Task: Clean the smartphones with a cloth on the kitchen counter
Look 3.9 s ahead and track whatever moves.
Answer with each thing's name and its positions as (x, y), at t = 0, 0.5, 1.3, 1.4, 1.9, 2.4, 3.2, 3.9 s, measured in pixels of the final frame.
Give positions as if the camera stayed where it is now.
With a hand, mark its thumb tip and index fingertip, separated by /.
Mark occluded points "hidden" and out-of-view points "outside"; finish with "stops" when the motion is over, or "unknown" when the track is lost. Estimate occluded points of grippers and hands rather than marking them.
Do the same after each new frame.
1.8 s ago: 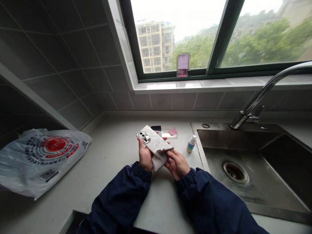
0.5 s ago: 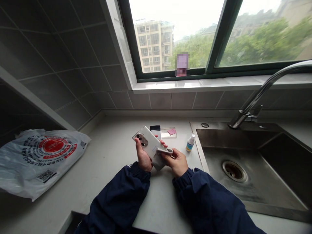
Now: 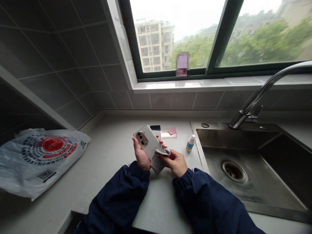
white-backed smartphone: (150, 144) (150, 146) (153, 144) (157, 145) (165, 149) (157, 146) (148, 145) (156, 145)
light gray cleaning cloth: (158, 161) (162, 155) (160, 153) (162, 152) (166, 148) (161, 149) (154, 153) (158, 151)
left hand: (135, 138)/(157, 135) (133, 138)/(154, 135) (140, 138)/(159, 137) (145, 138)/(164, 137) (159, 143)/(172, 137) (147, 139)/(163, 140) (135, 138)/(152, 136) (148, 137)/(165, 141)
right hand: (161, 154)/(161, 153) (165, 155)/(160, 148) (150, 171)/(154, 148) (151, 169)/(157, 146) (161, 157)/(167, 138) (152, 170)/(152, 148) (156, 166)/(151, 157) (158, 170)/(151, 151)

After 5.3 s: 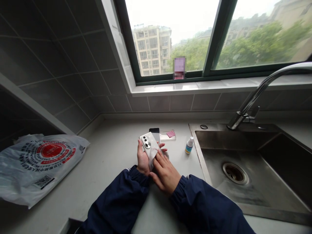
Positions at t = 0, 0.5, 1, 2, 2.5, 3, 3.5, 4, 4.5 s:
white-backed smartphone: (152, 148) (151, 147) (152, 147) (160, 154) (151, 145) (147, 146) (155, 141) (151, 144) (153, 143)
light gray cleaning cloth: (155, 156) (154, 155) (154, 156) (161, 149) (156, 154) (158, 155) (164, 161) (165, 158) (156, 156)
left hand: (141, 140)/(158, 142) (140, 141)/(158, 143) (141, 140)/(158, 143) (154, 145)/(175, 147) (141, 140)/(158, 139) (136, 138)/(151, 138) (138, 138)/(152, 133) (137, 138)/(150, 132) (139, 140)/(154, 135)
right hand: (153, 173)/(151, 156) (153, 174)/(150, 155) (153, 175)/(151, 155) (154, 170)/(159, 147) (156, 169)/(152, 152) (160, 164)/(153, 152) (167, 151)/(164, 149) (167, 150)/(163, 147) (153, 171)/(151, 154)

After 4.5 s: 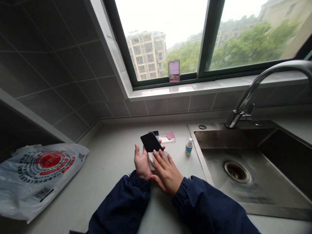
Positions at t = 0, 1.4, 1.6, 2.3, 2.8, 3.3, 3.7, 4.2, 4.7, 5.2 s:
white-backed smartphone: (153, 147) (156, 148) (154, 148) (164, 159) (159, 153) (159, 153) (162, 162) (162, 160) (155, 154) (153, 154)
light gray cleaning cloth: (156, 160) (161, 156) (162, 154) (170, 142) (161, 154) (161, 155) (169, 142) (170, 140) (160, 155) (159, 158)
left hand: (138, 144)/(153, 138) (143, 144)/(157, 139) (140, 144)/(155, 139) (154, 148)/(167, 143) (144, 145)/(165, 145) (143, 144)/(164, 144) (151, 146)/(167, 143) (150, 145)/(166, 141) (143, 144)/(160, 141) (140, 144)/(159, 142)
right hand: (154, 175)/(151, 157) (156, 170)/(156, 152) (155, 173)/(152, 158) (160, 162)/(165, 143) (155, 175)/(149, 166) (155, 176)/(149, 168) (159, 163)/(163, 145) (161, 160)/(166, 142) (156, 172)/(151, 164) (155, 178)/(150, 175)

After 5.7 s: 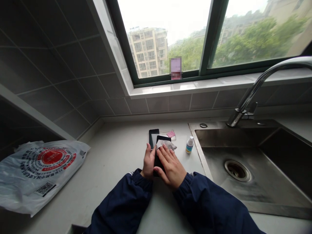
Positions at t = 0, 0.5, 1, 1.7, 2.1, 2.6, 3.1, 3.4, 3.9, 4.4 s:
white-backed smartphone: (162, 155) (162, 159) (162, 161) (153, 150) (151, 150) (158, 154) (162, 159) (162, 158) (153, 150) (148, 147)
light gray cleaning cloth: (165, 146) (170, 138) (168, 142) (158, 156) (158, 155) (164, 146) (172, 139) (170, 139) (157, 156) (162, 167)
left hand: (149, 143)/(164, 140) (153, 145)/(167, 140) (152, 145)/(167, 142) (137, 142)/(159, 140) (135, 142)/(156, 139) (145, 143)/(161, 138) (152, 144)/(167, 141) (152, 144)/(166, 140) (140, 141)/(159, 140) (132, 141)/(149, 135)
right hand: (156, 167)/(157, 150) (161, 159)/(168, 141) (158, 163)/(161, 144) (152, 178)/(146, 169) (156, 172)/(149, 166) (158, 162)/(158, 149) (162, 157)/(168, 140) (162, 158)/(165, 142) (153, 174)/(147, 165) (164, 163)/(160, 158)

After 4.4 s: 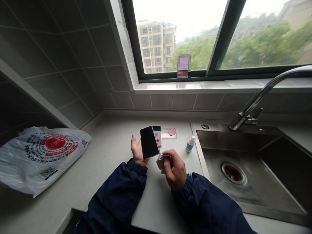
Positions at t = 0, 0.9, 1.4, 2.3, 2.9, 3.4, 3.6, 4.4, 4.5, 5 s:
white-backed smartphone: (149, 142) (160, 137) (169, 135) stops
black-screen smartphone with rounded corners: (157, 133) (157, 133) (157, 133) (152, 130) (149, 128) (147, 135) (145, 136) (153, 148) (152, 148) (150, 145)
light gray cleaning cloth: (163, 162) (165, 164) (172, 161) (173, 165) (171, 162) (167, 161) (166, 160) (162, 143) (163, 145) (160, 150)
left hand: (135, 135)/(151, 131) (147, 134)/(147, 129) (151, 138)/(141, 130) (153, 140)/(143, 132) (151, 140)/(149, 134) (150, 148)/(154, 138) (148, 150)/(155, 139) (152, 143)/(164, 144) stops
right hand: (165, 158)/(162, 154) (168, 147)/(164, 152) (173, 143)/(173, 149) (171, 146)/(177, 143) (173, 145)/(171, 146) (168, 149)/(170, 145) (168, 149)/(169, 146) (163, 158)/(160, 144) (160, 162)/(155, 148) (158, 171)/(149, 163)

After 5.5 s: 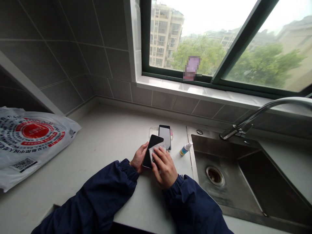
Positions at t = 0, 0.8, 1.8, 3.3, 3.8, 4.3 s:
light gray cleaning cloth: (157, 151) (155, 154) (154, 153) (154, 149) (144, 165) (146, 160)
left hand: (149, 142)/(161, 144) (148, 143)/(163, 150) (145, 141)/(163, 147) (146, 142)/(163, 144) (140, 139)/(162, 147) (140, 140)/(162, 145)
right hand: (154, 164)/(151, 153) (143, 180)/(145, 156) (144, 177)/(146, 155) (150, 167)/(153, 149) (140, 184)/(139, 165) (144, 177)/(142, 161)

